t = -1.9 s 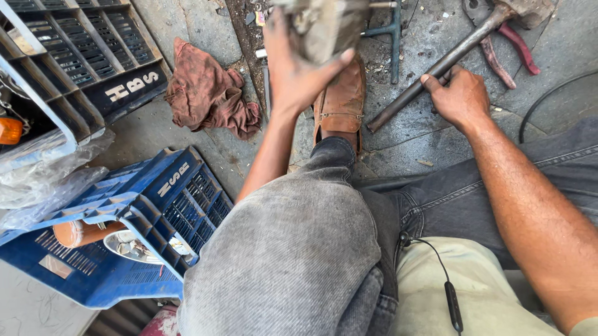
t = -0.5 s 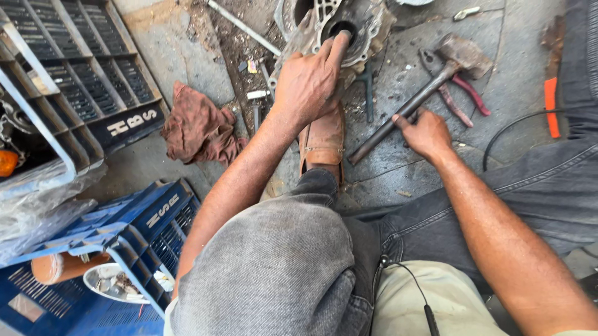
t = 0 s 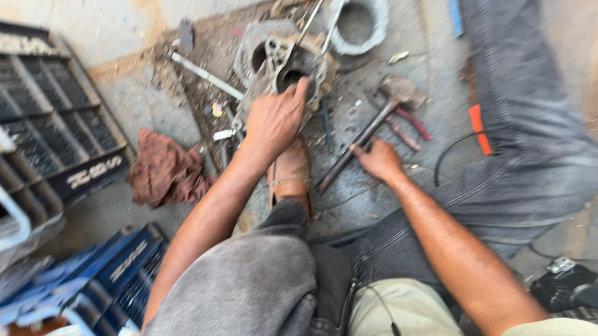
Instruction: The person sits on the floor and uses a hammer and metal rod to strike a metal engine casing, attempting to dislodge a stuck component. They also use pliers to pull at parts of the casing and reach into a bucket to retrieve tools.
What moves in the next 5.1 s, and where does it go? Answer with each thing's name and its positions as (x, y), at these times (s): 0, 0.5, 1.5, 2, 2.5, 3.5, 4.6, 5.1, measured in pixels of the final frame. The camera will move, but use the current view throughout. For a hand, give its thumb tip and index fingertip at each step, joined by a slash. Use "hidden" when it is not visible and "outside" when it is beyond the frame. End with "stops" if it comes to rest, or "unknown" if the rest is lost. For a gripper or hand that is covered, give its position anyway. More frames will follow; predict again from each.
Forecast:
grey metal engine casing: (285, 86) (287, 69) outside stops
left hand: (296, 102)/(300, 81) (292, 97)/(302, 70) outside outside outside (364, 4)/outside (403, 31)/outside (373, 2)/outside
right hand: (351, 148)/(362, 144) (349, 139)/(361, 136) (351, 88)/(376, 82) unknown

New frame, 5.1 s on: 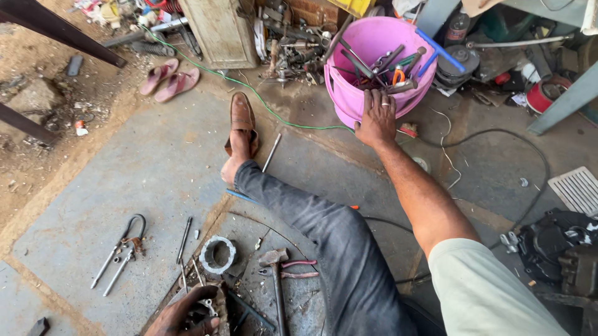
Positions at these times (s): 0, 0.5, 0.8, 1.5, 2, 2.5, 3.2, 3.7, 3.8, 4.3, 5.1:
pink plastic bucket of tools: (379, 70) (390, 79) (401, 85) (408, 90) (403, 86) (402, 87) (400, 86) (391, 87) (389, 89) (392, 92) (366, 104)
left hand: (216, 318)/(215, 289) (217, 313)/(214, 285) (214, 312)/(206, 288) (209, 313)/(203, 286) (206, 311)/(200, 287) (205, 311)/(199, 286) (203, 313)/(197, 285) (200, 315)/(194, 292) (200, 316)/(193, 293) (201, 317)/(195, 294) (205, 315)/(198, 290)
right hand: (355, 124)/(368, 91) (364, 149)/(371, 130) (367, 157)/(374, 142) (370, 155)/(371, 143) (368, 150)/(369, 141) (368, 151)/(369, 141) (366, 151)/(368, 139) (367, 152)/(367, 137) (366, 152)/(367, 137) (364, 152)/(368, 133) (360, 147)/(367, 125)

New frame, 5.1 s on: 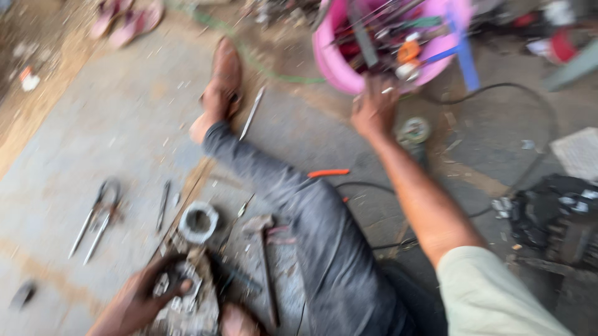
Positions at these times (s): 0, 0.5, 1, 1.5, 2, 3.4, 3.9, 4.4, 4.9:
pink plastic bucket of tools: (391, 39) (348, 74) (295, 119) hidden hidden hidden hidden hidden hidden
orange-handled snips: hidden hidden hidden hidden hidden hidden hidden (245, 234) (217, 284)
left hand: (192, 280)/(184, 253) (178, 289)/(169, 256) (151, 321)/(131, 301) (205, 325)/(175, 317) outside outside outside (216, 326)/(202, 317) outside

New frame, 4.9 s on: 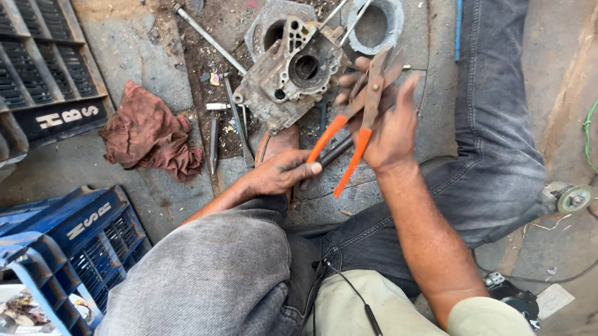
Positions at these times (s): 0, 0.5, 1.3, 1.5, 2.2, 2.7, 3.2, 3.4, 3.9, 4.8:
orange-handled snips: (363, 112) (358, 110) (316, 143) (322, 149) (305, 120) (329, 76) (332, 68) stops
left hand: (320, 171)/(315, 181) (314, 157)/(314, 151) (281, 113)/(273, 98) (302, 152)/(317, 125) (307, 118)/(312, 106) (322, 75)/(328, 56) (330, 66)/(334, 44) (331, 65)/(329, 47) (335, 70)/(330, 50) (329, 68)/(330, 51)
right hand: (405, 84)/(356, 72) (339, 168)/(326, 120) (320, 188)/(299, 154) (327, 175)/(306, 156) (341, 206)/(339, 113) (335, 108)/(350, 45) (363, 77)/(349, 33) (363, 74)/(347, 39) (358, 70)/(341, 43) (361, 60)/(348, 42)

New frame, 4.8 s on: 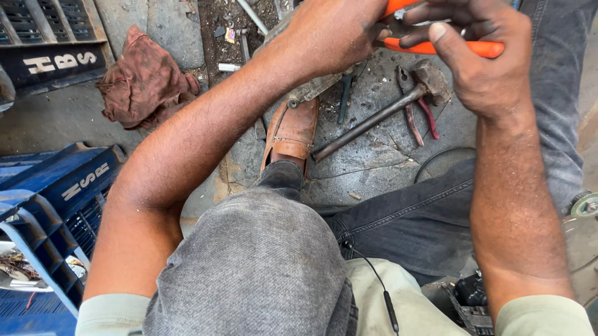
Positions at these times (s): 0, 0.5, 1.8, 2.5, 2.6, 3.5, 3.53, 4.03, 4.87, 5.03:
orange-handled snips: (394, 30) (410, 29) (375, 30) (387, 55) (388, 57) (406, 66) (407, 66) (403, 63) (538, 132) outside
left hand: (380, 31)/(384, 10) (378, 33)/(379, 10) (367, 33)/(372, 16) (371, 28)/(370, 18) (372, 26)/(369, 19) (374, 38)/(376, 24) (374, 38)/(375, 24) (370, 38)/(373, 23) (413, 131)/(446, 125) (445, 156)/(483, 153)
right hand: (437, 24)/outside (437, 18)/outside (432, 17)/(410, 10) (419, 12)/(398, 22) (421, 11)/(398, 23) (434, 43)/(409, 38) (434, 43)/(409, 37) (425, 49)/(403, 46) (435, 227)/(422, 121) (482, 229)/(425, 150)

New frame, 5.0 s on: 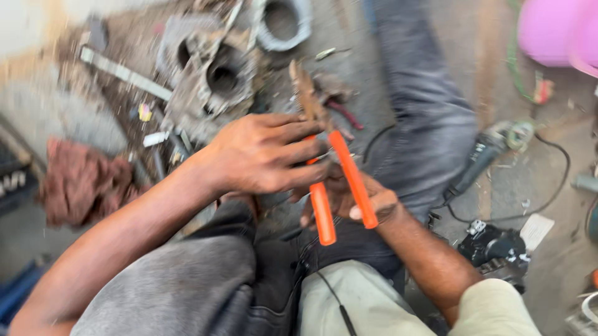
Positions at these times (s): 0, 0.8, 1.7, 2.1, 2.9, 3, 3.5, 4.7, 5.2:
pink plastic bucket of tools: (561, 30) (561, 30) (561, 30) (561, 30) (568, 29) (560, 35) (548, 46) (572, 14) (567, 28)
orange-handled snips: (325, 149) outside (474, 114) (517, 95) stops
left hand: (304, 169)/(323, 157) (389, 138)/(439, 118) (381, 136)/(410, 101) (372, 128)/(395, 94) (310, 105)/(336, 79) (308, 104)/(335, 79) (302, 97)/(324, 72) (322, 83)/(352, 56) (335, 90)/(361, 62)
right hand: (366, 211)/(307, 167) (483, 174)/(499, 160) (398, 131)/(421, 110) (477, 75)/(517, 58) (541, 66)/(565, 60) (528, 72)/(551, 66) (508, 74)/(533, 71) (542, 53)/(558, 55) (522, 73)/(539, 71)

